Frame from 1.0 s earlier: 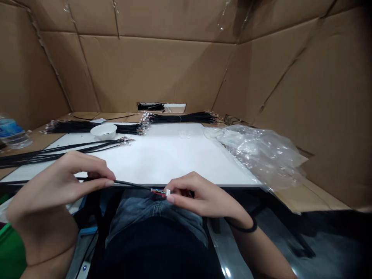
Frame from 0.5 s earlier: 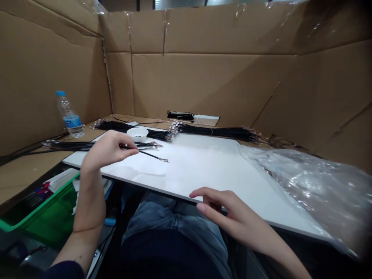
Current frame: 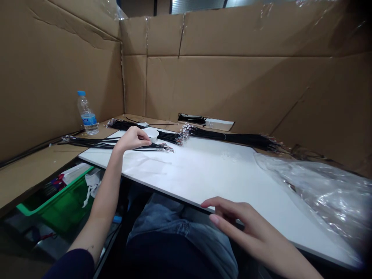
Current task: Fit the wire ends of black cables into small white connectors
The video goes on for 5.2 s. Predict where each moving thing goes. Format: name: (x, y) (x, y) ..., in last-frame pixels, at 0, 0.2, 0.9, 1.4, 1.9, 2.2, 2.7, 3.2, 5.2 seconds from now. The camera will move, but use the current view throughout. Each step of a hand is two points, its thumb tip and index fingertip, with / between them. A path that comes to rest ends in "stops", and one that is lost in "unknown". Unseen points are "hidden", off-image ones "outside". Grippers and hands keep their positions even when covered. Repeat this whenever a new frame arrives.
left hand: (152, 143)/(150, 144) (153, 145)/(151, 146) (152, 143)/(150, 144) (151, 141)/(150, 144) (143, 133)/(145, 134) (130, 125)/(133, 126) (123, 124)/(125, 124) (96, 120)/(106, 126) (151, 120)/(148, 120)
right hand: (208, 213)/(200, 209) (208, 216)/(198, 209) (208, 216)/(198, 214) (213, 229)/(202, 215) (170, 137)/(170, 133) (170, 139)/(171, 136) (175, 139)/(175, 135) (179, 142)/(180, 136) (213, 139)/(213, 134)

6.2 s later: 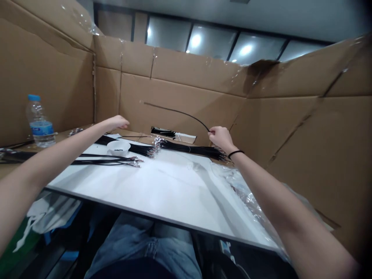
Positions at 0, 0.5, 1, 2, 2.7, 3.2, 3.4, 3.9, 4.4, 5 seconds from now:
black cable with loose wire ends: (179, 112) (116, 130) (124, 165) (117, 165) (114, 170) (113, 172) (112, 174) (116, 176) (121, 174) (124, 177)
small white connector: hidden hidden hidden (190, 168) (182, 188) (176, 198) (174, 201) hidden hidden hidden
left hand: (133, 125)/(132, 123) (170, 187)/(184, 158) (148, 187)/(155, 182) (142, 185)/(137, 185) (148, 187)/(140, 187) (152, 186)/(143, 188) (154, 187)/(146, 190) (162, 201)/(161, 203) (172, 194)/(167, 194) (172, 200)/(168, 204)
right hand: (211, 134)/(209, 137) (172, 172)/(174, 176) (154, 195)/(156, 197) (186, 168)/(188, 168) (180, 190)/(181, 191) (175, 199)/(166, 199) (169, 202)/(163, 201) (169, 198)/(165, 201) (180, 192)/(178, 196) (175, 203)/(174, 206)

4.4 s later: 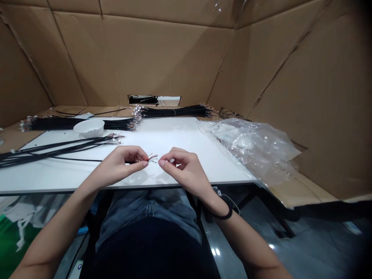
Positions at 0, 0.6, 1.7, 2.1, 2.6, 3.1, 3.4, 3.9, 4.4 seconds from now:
black cable with loose wire ends: (80, 160) (81, 162) (79, 166) (79, 167) (79, 166) (79, 166) (80, 165) (77, 164) (71, 166)
left hand: (152, 164)/(148, 165) (151, 171)/(148, 176) (152, 170)/(155, 173) (153, 171)/(154, 176) (150, 169)/(155, 174) (152, 174)/(155, 177) (153, 174)/(154, 175) (151, 171)/(156, 177) (154, 173)/(157, 177)
right hand: (159, 160)/(159, 165) (155, 173)/(155, 176) (157, 178)/(157, 181) (158, 179)/(157, 181) (157, 175)/(157, 178) (156, 174)/(159, 177) (156, 179)/(159, 180) (153, 180)/(164, 185) (151, 183)/(162, 183)

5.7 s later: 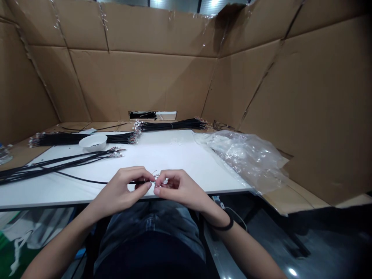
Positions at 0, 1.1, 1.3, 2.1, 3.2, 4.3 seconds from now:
left hand: (150, 182)/(155, 186) (149, 181)/(152, 186) (150, 182)/(152, 187) (153, 190)/(153, 193) (151, 179)/(154, 175) (153, 183)/(152, 191)
right hand: (150, 195)/(157, 191) (156, 187)/(160, 186) (156, 185)/(157, 187) (154, 195)/(156, 196) (161, 192)/(159, 196) (160, 192)/(158, 196)

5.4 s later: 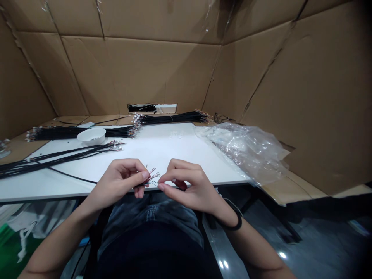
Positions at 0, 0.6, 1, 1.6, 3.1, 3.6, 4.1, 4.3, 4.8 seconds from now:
black cable with loose wire ends: (74, 177) (74, 177) (76, 177) (80, 178) (88, 168) (87, 172) stops
left hand: (152, 173)/(147, 183) (151, 173)/(146, 183) (155, 174)/(150, 182) (157, 177)/(157, 173) (149, 178)/(164, 171) (155, 180)/(160, 174) (152, 174)/(155, 178) (152, 173)/(156, 172) (147, 172)/(156, 172)
right hand: (160, 184)/(158, 186) (161, 182)/(159, 186) (164, 176)/(161, 179) (165, 179)/(160, 181) (160, 176)/(160, 175) (161, 175)/(159, 177) (180, 167)/(165, 160) (182, 167)/(166, 161) (178, 170)/(168, 172)

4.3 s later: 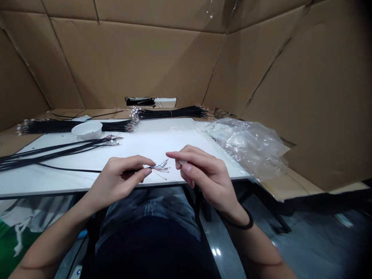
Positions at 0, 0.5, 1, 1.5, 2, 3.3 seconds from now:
left hand: (150, 169)/(155, 168) (146, 169)/(155, 168) (141, 169)/(155, 172) (142, 169)/(156, 173) (148, 172)/(162, 172) (154, 176)/(160, 176)
right hand: (182, 164)/(166, 157) (178, 167)/(167, 169) (181, 167)/(169, 169) (180, 170)/(167, 172) (174, 173)/(161, 176) (169, 176)/(159, 178)

